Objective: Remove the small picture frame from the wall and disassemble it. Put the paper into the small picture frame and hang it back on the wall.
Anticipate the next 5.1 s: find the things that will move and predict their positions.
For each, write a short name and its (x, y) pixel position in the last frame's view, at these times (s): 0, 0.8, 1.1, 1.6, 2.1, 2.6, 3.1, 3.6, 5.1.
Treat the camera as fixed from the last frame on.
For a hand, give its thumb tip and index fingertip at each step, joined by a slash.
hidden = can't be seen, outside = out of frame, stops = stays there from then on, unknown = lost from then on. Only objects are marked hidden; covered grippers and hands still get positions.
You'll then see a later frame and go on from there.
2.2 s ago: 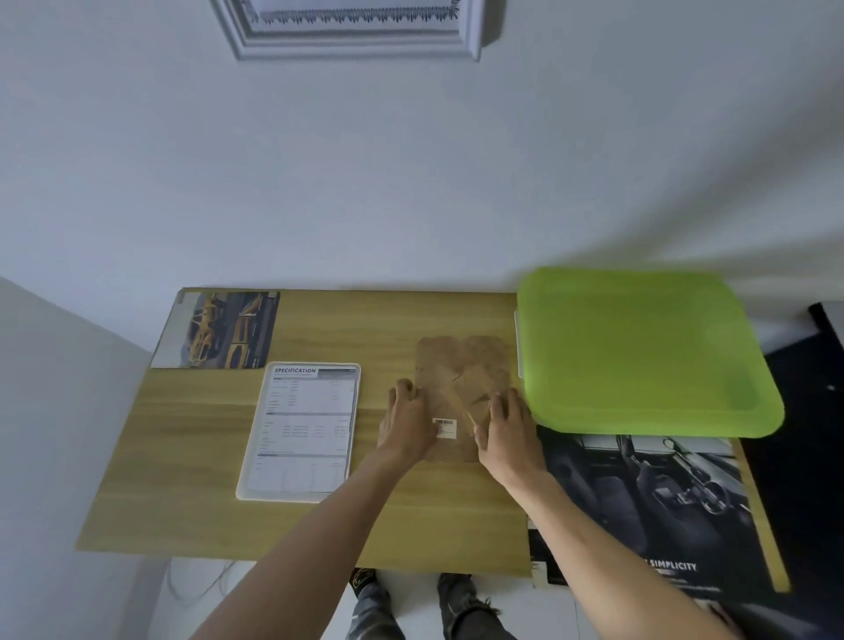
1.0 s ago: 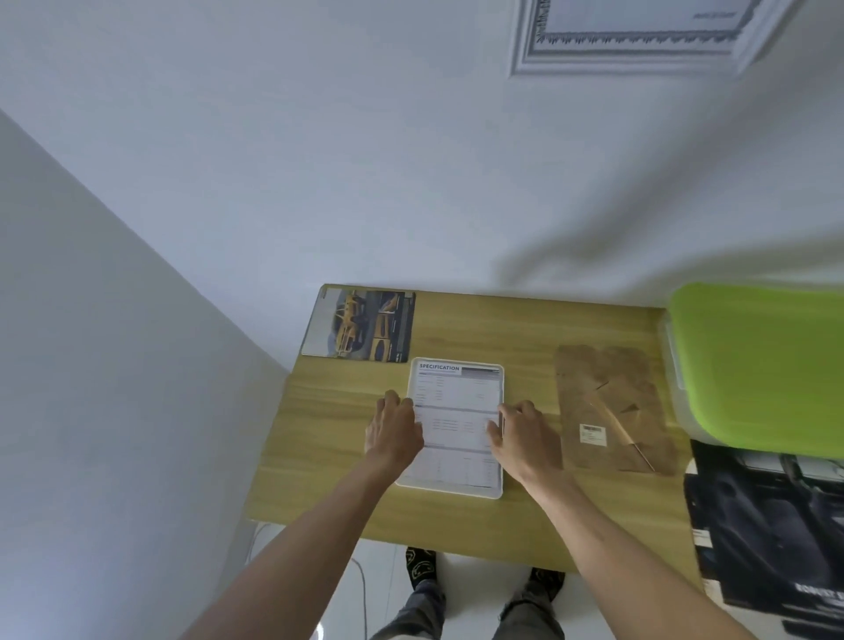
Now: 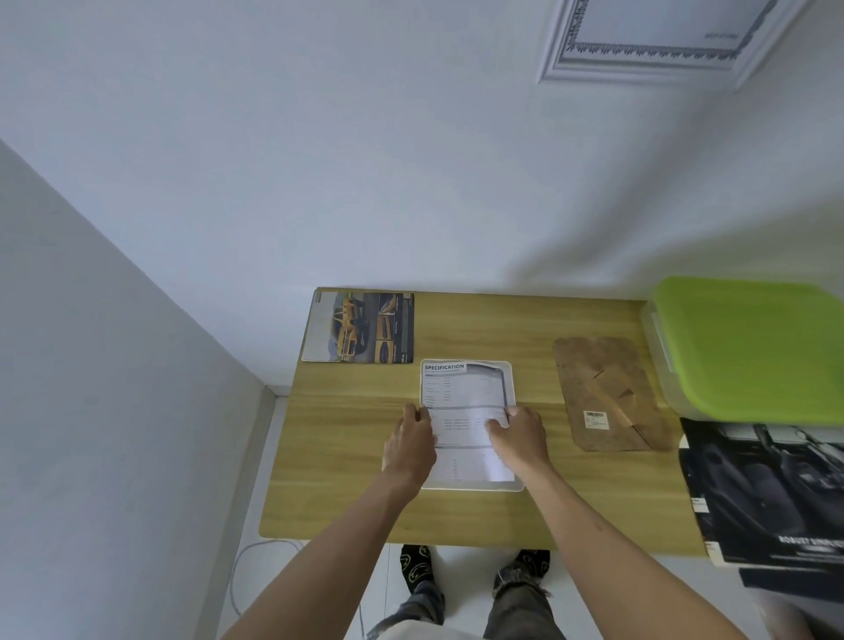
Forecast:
white specification sheet: (467, 424) (496, 406) (553, 429) (713, 497) (741, 490) (735, 489) (744, 486) stops
left hand: (426, 436)/(421, 414) (450, 400)/(448, 389) (506, 420)/(511, 416) (670, 485)/(679, 479) (716, 494)/(710, 465) (724, 510)/(711, 488) (614, 443)/(597, 418) (435, 389)/(424, 371) (352, 339)/(356, 333)
right hand: (486, 422)/(496, 422) (530, 405)/(530, 406) (591, 434)/(590, 431) (759, 511)/(760, 498) (793, 501)/(796, 477) (785, 504)/(784, 475) (666, 445)/(664, 423) (493, 381)/(496, 362) (389, 331)/(381, 323)

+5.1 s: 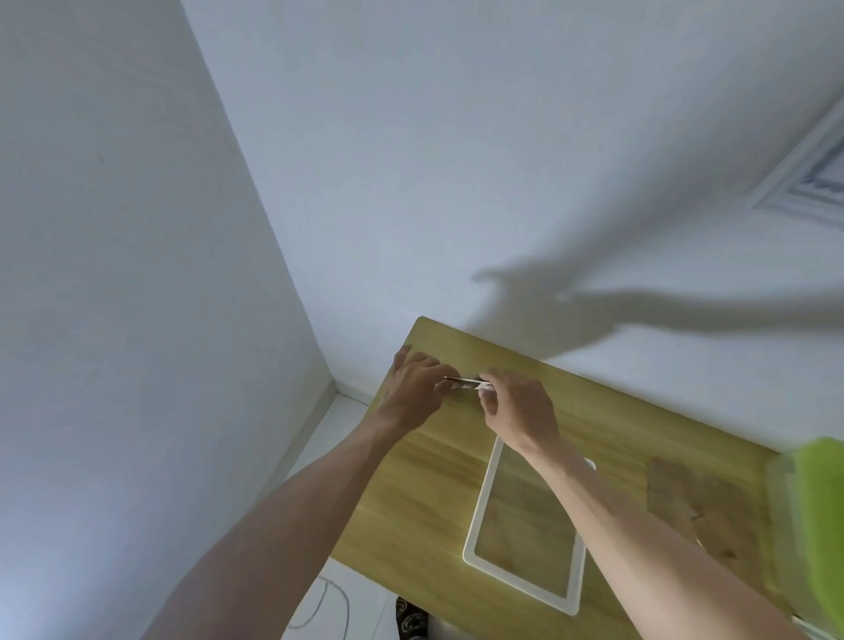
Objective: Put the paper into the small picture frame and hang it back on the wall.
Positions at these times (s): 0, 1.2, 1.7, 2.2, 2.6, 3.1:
yellow truck picture sheet: (467, 383) (571, 489) (538, 512) stops
left hand: (448, 383)/(453, 379) (536, 486)/(537, 446) (495, 506)/(504, 484) (495, 498)/(496, 482) (494, 500)/(497, 471) (499, 503)/(500, 472)
right hand: (488, 390)/(482, 379) (640, 533)/(642, 512) (587, 548)/(589, 524) (574, 545)/(582, 519) (576, 547)/(582, 520) (581, 549)/(588, 520)

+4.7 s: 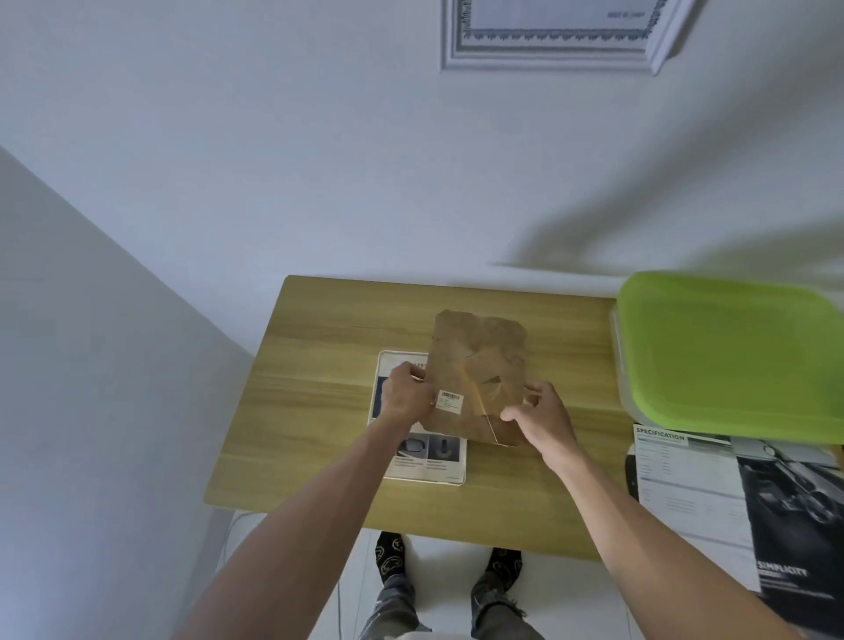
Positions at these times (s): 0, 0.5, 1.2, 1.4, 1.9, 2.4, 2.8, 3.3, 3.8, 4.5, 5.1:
brown frame backing board: (476, 377) (411, 408) (415, 418) (414, 420) (417, 419) (418, 419) (417, 420) (422, 423) (461, 390) hidden hidden
small white picture frame: (417, 420) (417, 420) (417, 420) (417, 420) (417, 420) (417, 420) (417, 420) (417, 424) (459, 392) (649, 353) outside
yellow truck picture sheet: (419, 429) hidden hidden hidden hidden hidden hidden hidden hidden (668, 347) outside
left hand: (432, 391)/(430, 381) (358, 430)/(362, 414) (367, 442)/(368, 437) (361, 442)/(359, 442) (371, 443)/(395, 358) (384, 425)/(401, 371) (381, 435)/(388, 362) (384, 422)/(380, 417) (422, 382)/(423, 374) (714, 381)/(699, 342) outside
right hand: (503, 416)/(522, 387) (439, 451)/(461, 414) (445, 463)/(462, 430) (447, 457)/(469, 424) (446, 462)/(441, 366) (440, 460)/(440, 366) (437, 462)/(457, 370) (457, 435)/(463, 431) (510, 398)/(523, 388) (740, 315)/(738, 260) unknown

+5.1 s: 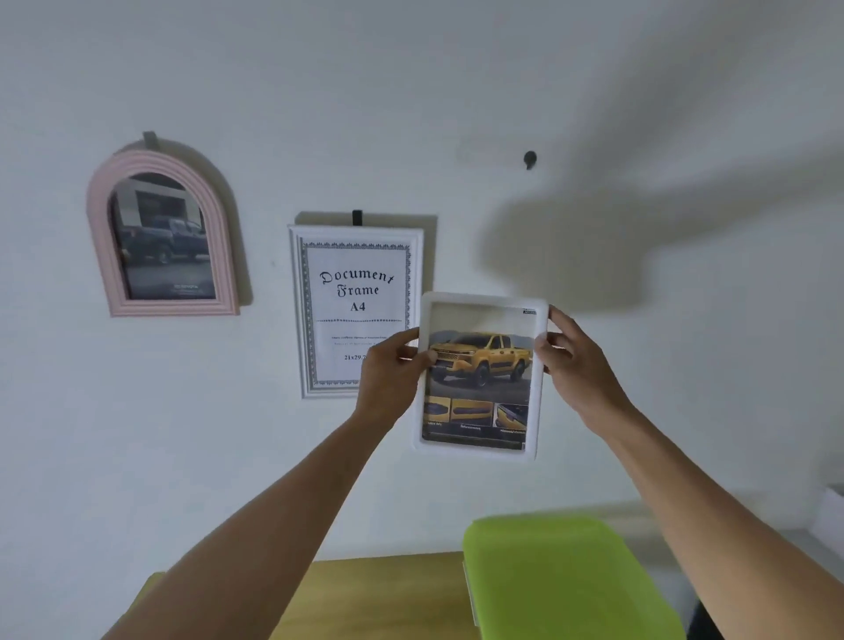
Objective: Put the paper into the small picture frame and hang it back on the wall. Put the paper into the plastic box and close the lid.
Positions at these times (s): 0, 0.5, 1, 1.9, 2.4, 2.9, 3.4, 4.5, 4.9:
small white picture frame: (480, 375) (528, 275) (537, 241) (531, 235) (531, 235) (534, 234) (534, 234) hidden hidden
yellow truck picture sheet: (480, 375) (528, 275) (537, 241) (531, 235) (531, 235) (534, 235) (534, 235) hidden hidden
green plastic lid: (567, 585) (567, 585) (567, 585) (567, 585) (567, 585) (567, 585) (563, 593) (489, 592) (360, 627)
left hand: (432, 350)/(430, 328) (483, 244)/(471, 233) (498, 211)/(485, 188) (494, 216)/(480, 194) (498, 217)/(475, 196) (525, 346)/(504, 336) (505, 572)/(477, 572) (422, 620)/(401, 605) outside
right hand: (536, 339)/(535, 304) (575, 257)/(583, 231) (578, 217)/(582, 197) (568, 217)/(579, 194) (577, 221)/(589, 204) (597, 329)/(601, 322) (633, 550)/(650, 541) (567, 594)/(574, 559) (441, 629)/(449, 602)

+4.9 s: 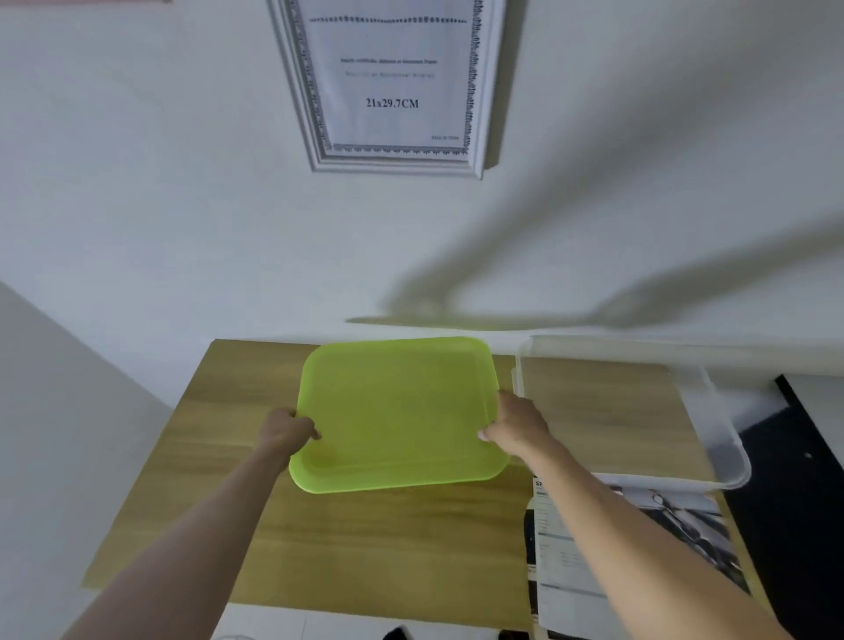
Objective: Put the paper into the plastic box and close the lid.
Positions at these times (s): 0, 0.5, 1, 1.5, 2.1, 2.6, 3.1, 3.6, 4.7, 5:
white specification sheet: (570, 561) (570, 561) (570, 561) (570, 561) (593, 568) (599, 580) (586, 555) (586, 403) (573, 413) (573, 413)
green plastic lid: (400, 414) (378, 433) stops
stack of dark car brochures: (673, 541) (673, 541) (673, 541) (673, 541) (667, 578) (669, 598) (670, 579) (651, 414) (622, 425) (624, 424)
left hand: (316, 440)/(315, 428) (306, 463)/(285, 437) (387, 416)/(377, 408) (557, 528)/(523, 518) (572, 564)/(535, 542) (566, 584)/(570, 557) (547, 566)/(544, 531) (557, 407)/(557, 382) (534, 392)/(524, 373) (407, 415)/(381, 399)
right hand: (480, 434)/(491, 410) (454, 456)/(471, 424) (494, 439)/(487, 435) (716, 524)/(723, 529) (721, 582)/(752, 576) (730, 610)/(779, 621) outside/(793, 627) (750, 435)/(755, 421) (656, 395)/(673, 407) (507, 390)/(510, 389)

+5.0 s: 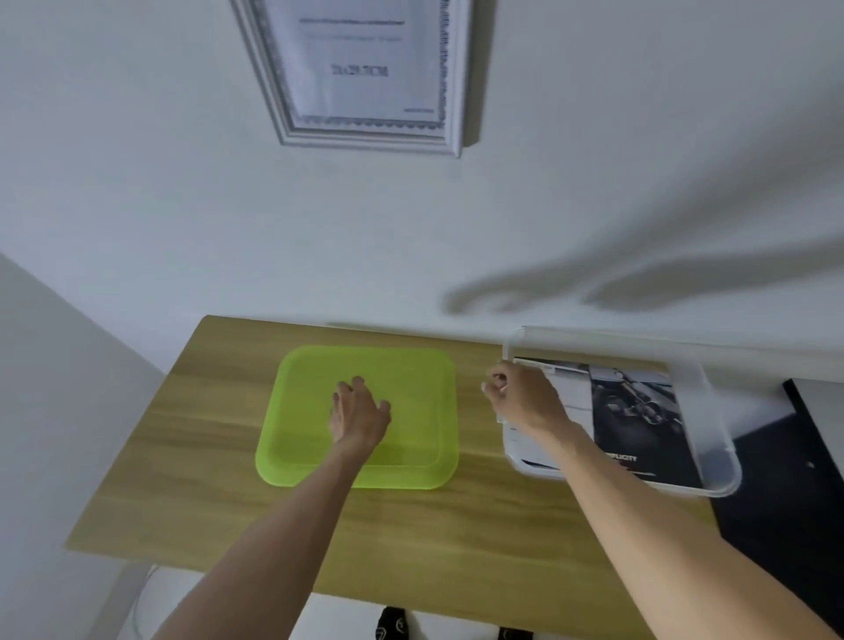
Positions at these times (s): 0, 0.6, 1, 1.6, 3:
green plastic lid: (360, 416) (369, 424) (400, 399) (614, 408) (604, 412)
left hand: (383, 402)/(360, 385) (302, 439)/(270, 437) (325, 413)/(308, 408) (532, 408)/(507, 399) (566, 391)/(530, 355)
right hand: (486, 383)/(490, 381) (433, 444)/(453, 431) (477, 427)/(497, 407) (723, 449)/(730, 428) (670, 401)/(681, 374)

